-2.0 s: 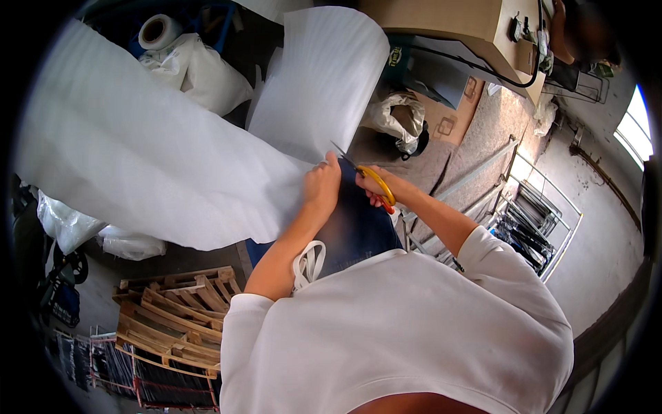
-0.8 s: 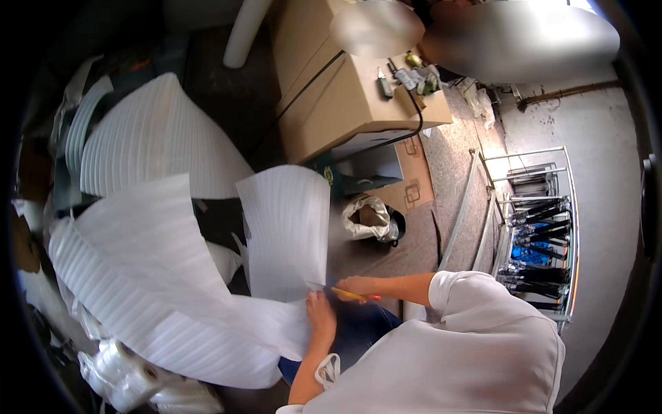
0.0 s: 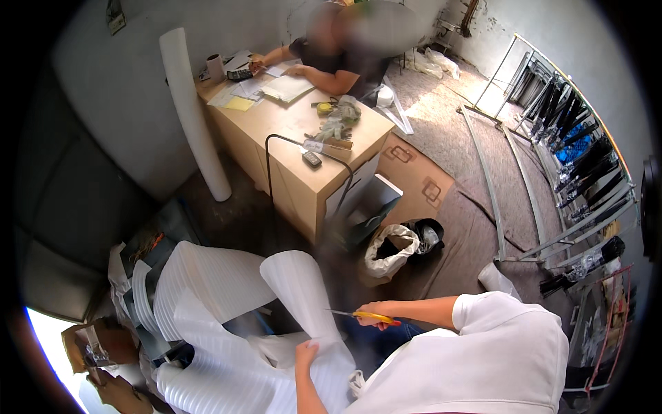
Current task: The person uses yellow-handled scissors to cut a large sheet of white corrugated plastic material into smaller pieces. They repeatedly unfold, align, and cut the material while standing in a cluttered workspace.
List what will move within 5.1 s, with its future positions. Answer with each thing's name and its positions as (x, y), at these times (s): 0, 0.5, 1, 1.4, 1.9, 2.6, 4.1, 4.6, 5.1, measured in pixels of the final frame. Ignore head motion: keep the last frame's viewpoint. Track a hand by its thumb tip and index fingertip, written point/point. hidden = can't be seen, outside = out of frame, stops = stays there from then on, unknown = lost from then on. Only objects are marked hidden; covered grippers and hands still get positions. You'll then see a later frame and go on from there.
yellow-handled scissors: (363, 315) (320, 329) (250, 338) (323, 329) (361, 315) (362, 318) (350, 324) (352, 319) (346, 324)
large white ribbed foam sheet: (243, 373) (260, 386) (258, 407) (257, 403) (280, 379) (283, 383) (253, 367) (253, 361) (250, 356)
left hand: (315, 343)/(316, 343) (246, 344)/(247, 346) (216, 366)/(220, 366) (288, 348)/(286, 348) (353, 347)/(353, 335) (363, 336)/(365, 336) (352, 337)/(351, 338) (355, 336)/(350, 337) (350, 342)/(344, 344)
right hand: (362, 320)/(365, 323) (320, 328)/(319, 332) (246, 349)/(255, 346) (315, 338)/(337, 334) (355, 326)/(375, 318) (358, 327)/(378, 308) (347, 332)/(363, 325) (346, 330)/(365, 324) (339, 337)/(359, 332)

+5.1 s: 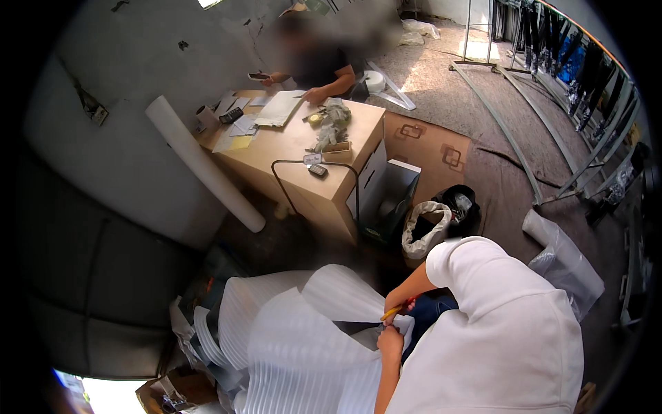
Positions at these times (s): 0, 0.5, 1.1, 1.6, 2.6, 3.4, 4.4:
yellow-handled scissors: (391, 313) (391, 312) (386, 305) (391, 301) (393, 275) (388, 289) (377, 279)
large white ribbed foam sheet: (308, 362) (304, 363) (301, 359) (320, 374) (324, 366) (308, 365) (299, 362)
left hand: (397, 329)/(393, 332) (397, 325)/(393, 329) (390, 319)/(387, 323) (400, 346)/(398, 342) (396, 312)/(395, 311) (380, 328)/(379, 322) (370, 313)/(369, 309)
right hand: (387, 326)/(405, 317) (386, 325)/(403, 315) (382, 320)/(398, 309) (382, 316)/(401, 302) (386, 290)/(405, 278) (375, 299)/(393, 289) (363, 289)/(382, 283)

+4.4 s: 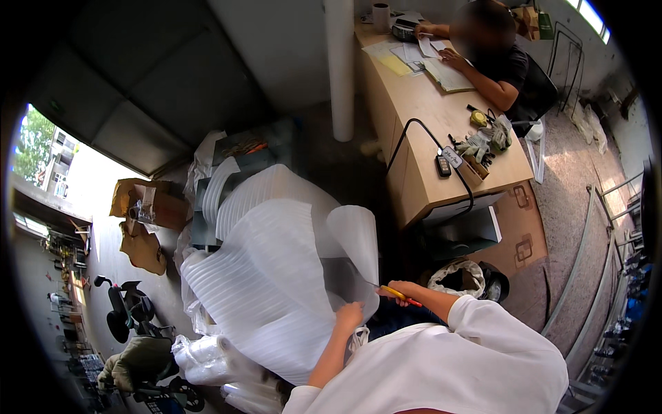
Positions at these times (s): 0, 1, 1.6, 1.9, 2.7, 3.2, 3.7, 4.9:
left hand: (360, 309)/(362, 304) (361, 316)/(363, 311) (362, 319)/(363, 312) (359, 316)/(362, 310) (363, 319)/(366, 314) (364, 322)/(367, 315) (363, 318)/(367, 314) (366, 313)/(370, 308)
right hand: (376, 289)/(392, 299) (378, 298)/(398, 306) (377, 300)/(397, 306) (377, 299)/(397, 306) (380, 303)/(400, 305) (379, 302)/(401, 308) (383, 300)/(401, 307) (385, 299)/(403, 306)

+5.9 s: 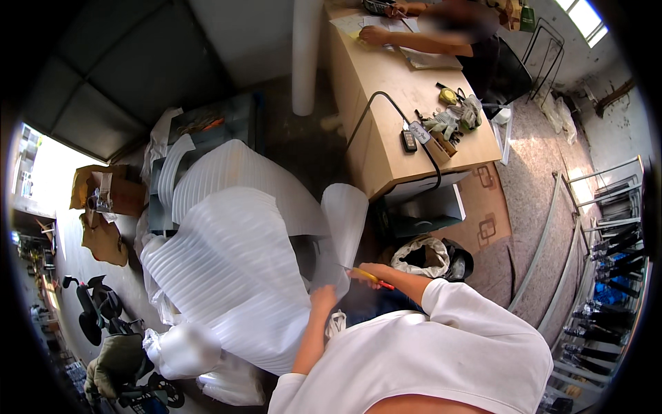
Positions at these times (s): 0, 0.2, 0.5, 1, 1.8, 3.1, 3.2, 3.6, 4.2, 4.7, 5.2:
yellow-handled scissors: (364, 275) (366, 276) (364, 278) (365, 280) (366, 278) (371, 274) (370, 274) (358, 277) (359, 275) (365, 257) (358, 250)
large white ribbed foam sheet: (237, 278) (238, 276) (236, 279) (236, 281) (236, 279) (237, 274) (236, 274) (252, 261) (251, 274) (287, 290) (286, 291)
left hand: (332, 292)/(334, 286) (335, 292)/(338, 286) (335, 293)/(336, 292) (333, 295)/(337, 290) (334, 294)/(336, 291) (337, 294)/(339, 289) (337, 292)/(339, 287) (325, 294)/(325, 289) (328, 299)/(326, 284) (352, 289)/(348, 273) (356, 285)/(343, 272)
right hand: (347, 271)/(363, 282) (348, 273)/(365, 283) (346, 276)/(364, 284) (346, 277)/(364, 287) (347, 275)/(365, 284) (351, 274)/(368, 284) (354, 273)/(370, 284) (345, 272)/(357, 287) (347, 272)/(362, 286) (353, 260)/(374, 267) (344, 259)/(365, 259)

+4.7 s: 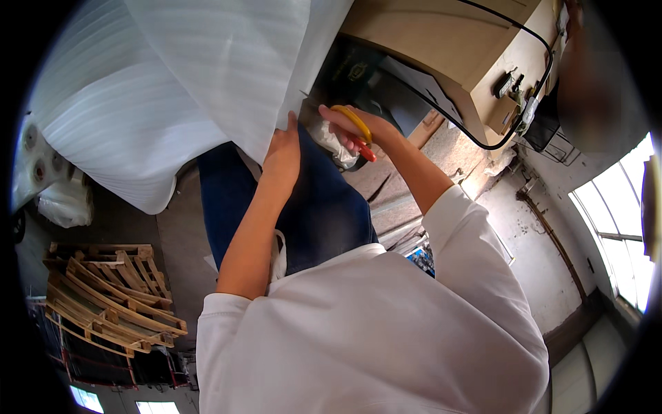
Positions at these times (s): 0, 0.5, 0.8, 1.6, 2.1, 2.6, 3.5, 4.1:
yellow-handled scissors: (339, 116) (334, 97) (326, 100) (319, 115) (312, 109) (305, 114) (303, 111) (302, 103)
large white ribbed foam sheet: (181, 88) (179, 89) (170, 93) (165, 82) (108, 112) (114, 126) (113, 163) (113, 162)
left hand: (282, 140)/(291, 112) (290, 137)/(286, 107) (276, 135)/(269, 125) (221, 161)/(230, 157) (117, 185)/(123, 163) (252, 110)/(254, 79) (259, 130)/(276, 111) (263, 130)/(277, 108)
right hand: (322, 108)/(336, 135) (305, 92)/(328, 114) (297, 96)/(322, 116) (296, 109)/(321, 126) (292, 101)/(315, 124) (288, 109)/(314, 123) (287, 108)/(308, 122) (283, 94)/(308, 115)

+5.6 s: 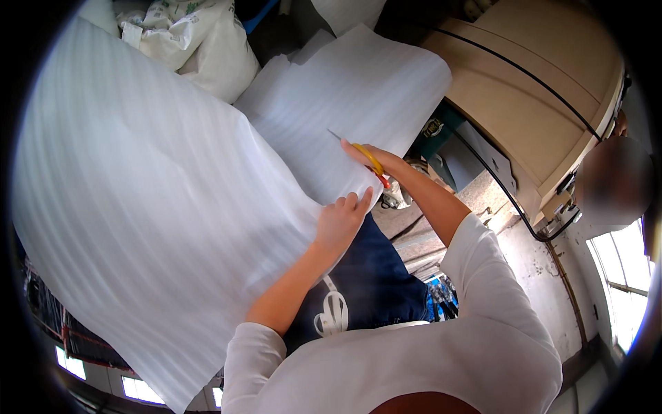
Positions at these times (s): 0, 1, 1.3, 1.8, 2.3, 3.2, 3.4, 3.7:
yellow-handled scissors: (359, 153) (321, 127) (309, 124) (302, 129) (301, 142) (287, 150) (288, 137) (293, 134)
large white ribbed foam sheet: (176, 202) (164, 206) (161, 206) (159, 215) (159, 221) (154, 235) (153, 224) (153, 172)
left hand: (352, 213)/(370, 191) (346, 245)/(361, 219) (343, 254)/(358, 229) (337, 271)/(350, 246) (359, 312)/(374, 288) (352, 332)/(362, 311) (344, 319)/(336, 285) (326, 196)/(279, 160)
right hand: (343, 143)/(355, 162) (300, 117)/(327, 137) (287, 113)/(315, 134) (296, 137)/(302, 139) (293, 150)/(296, 151) (270, 151)/(287, 160) (282, 144)/(288, 148) (295, 146)/(294, 148)

